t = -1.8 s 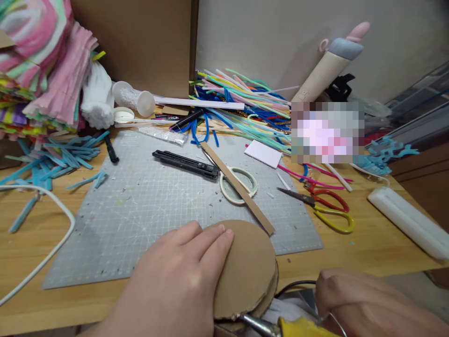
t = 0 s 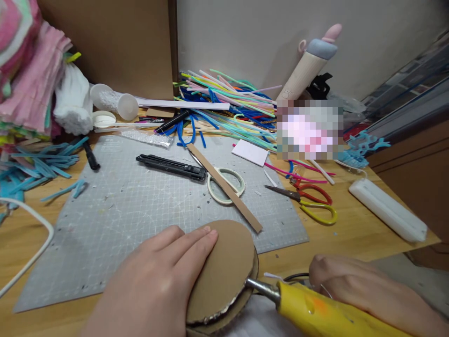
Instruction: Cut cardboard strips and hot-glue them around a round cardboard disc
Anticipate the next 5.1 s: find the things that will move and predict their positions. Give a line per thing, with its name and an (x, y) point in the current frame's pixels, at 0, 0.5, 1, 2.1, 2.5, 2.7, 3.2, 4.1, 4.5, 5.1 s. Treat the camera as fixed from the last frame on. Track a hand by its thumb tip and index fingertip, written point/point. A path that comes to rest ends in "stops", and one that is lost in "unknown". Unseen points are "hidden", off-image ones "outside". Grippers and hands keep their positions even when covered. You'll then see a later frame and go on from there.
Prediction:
round cardboard discs with attached rim strip: (220, 271) (219, 271) (218, 271) (218, 270) (217, 271) (214, 252) (220, 216) (213, 219) stops
yellow hot glue gun: (338, 317) (344, 313) (348, 308) (347, 292) (344, 288) (369, 299) (359, 314) (366, 305) (358, 294) (337, 283)
left hand: (181, 284)/(216, 235) (186, 282)/(216, 235) (184, 289)/(217, 236) (186, 286)/(216, 234) (189, 291)/(217, 233) (190, 272)/(218, 244) (197, 248)/(207, 245) (194, 247)/(190, 243) (206, 241)/(198, 248) (202, 240)/(194, 248)
right hand: outside/(329, 320) outside/(330, 313) (311, 309)/(342, 318) (320, 307)/(314, 300) (309, 298)/(310, 284) (319, 306)/(314, 279) (302, 328)/(297, 306) (314, 321)/(315, 318) (303, 302)/(323, 318) (295, 303)/(310, 311)

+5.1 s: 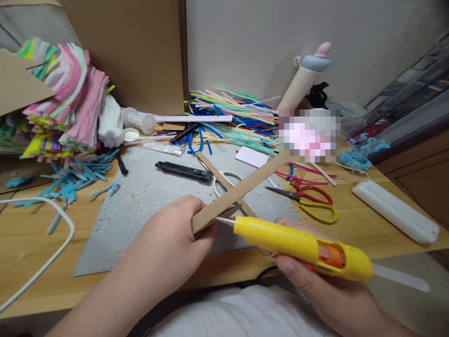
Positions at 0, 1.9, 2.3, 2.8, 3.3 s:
yellow hot glue gun: (302, 247) (309, 237) (309, 235) (308, 232) (307, 231)
right hand: (269, 258)/(285, 270) (276, 240)/(273, 242) (280, 239)/(280, 238) (281, 234)/(274, 229) (281, 233)/(275, 229)

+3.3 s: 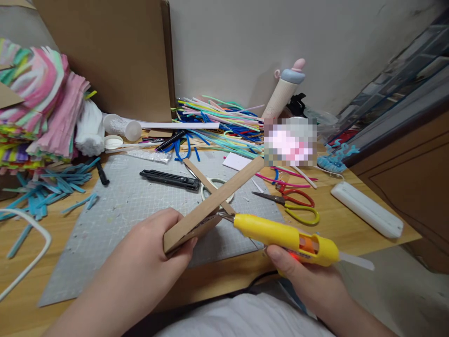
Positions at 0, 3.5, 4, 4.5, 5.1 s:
round cardboard discs with attached rim strip: (196, 218) hidden hidden hidden (189, 236)
yellow hot glue gun: (288, 238) (282, 242) (279, 238) (282, 202) (274, 200)
right hand: (264, 242)/(260, 237) (255, 247)/(261, 256) (256, 242)/(264, 252) (276, 208)/(270, 215) (223, 217)/(224, 155)

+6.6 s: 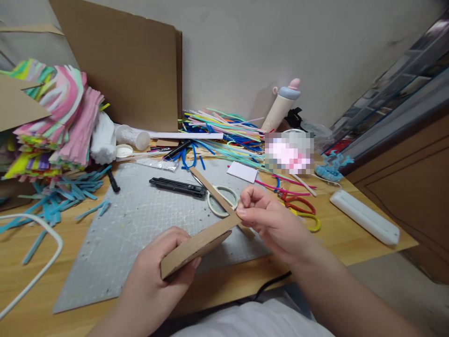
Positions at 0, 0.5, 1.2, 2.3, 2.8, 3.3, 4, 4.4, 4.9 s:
round cardboard discs with attached rim strip: (198, 245) (197, 246) (196, 248) (195, 259) (198, 264) (197, 266) (196, 265) (196, 262) (203, 260)
left hand: (196, 255)/(196, 259) (198, 253)/(198, 256) (199, 254)/(199, 250) (196, 262)/(200, 262) (189, 278)/(197, 260) (186, 286)/(193, 261) (191, 275)/(194, 253) (190, 276)/(183, 251) (201, 269)/(191, 261)
right hand: (237, 213)/(249, 207) (235, 215)/(246, 212) (233, 219)/(244, 215) (232, 223)/(239, 222) (230, 235)/(223, 232) (232, 234)/(226, 236) (230, 234)/(225, 239) (229, 232)/(227, 236) (234, 234)/(234, 239)

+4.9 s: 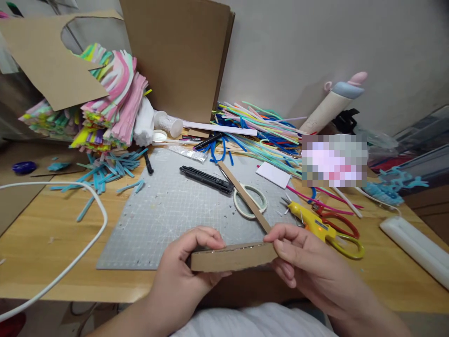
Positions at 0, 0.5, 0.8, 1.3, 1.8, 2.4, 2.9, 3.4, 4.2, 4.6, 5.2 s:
round cardboard discs with attached rim strip: (234, 257) (234, 259) (237, 260) (238, 259) (242, 257) (246, 257) (247, 256) (246, 256) (232, 253) stops
left hand: (229, 265)/(220, 255) (222, 277)/(226, 243) (225, 261)/(234, 250) (224, 259)/(233, 252) (237, 263)/(243, 240) (237, 254)/(247, 251) (239, 252)/(250, 249) (242, 254)/(248, 243) (215, 254)/(225, 236) (212, 251)/(223, 252) (209, 257)/(215, 230)

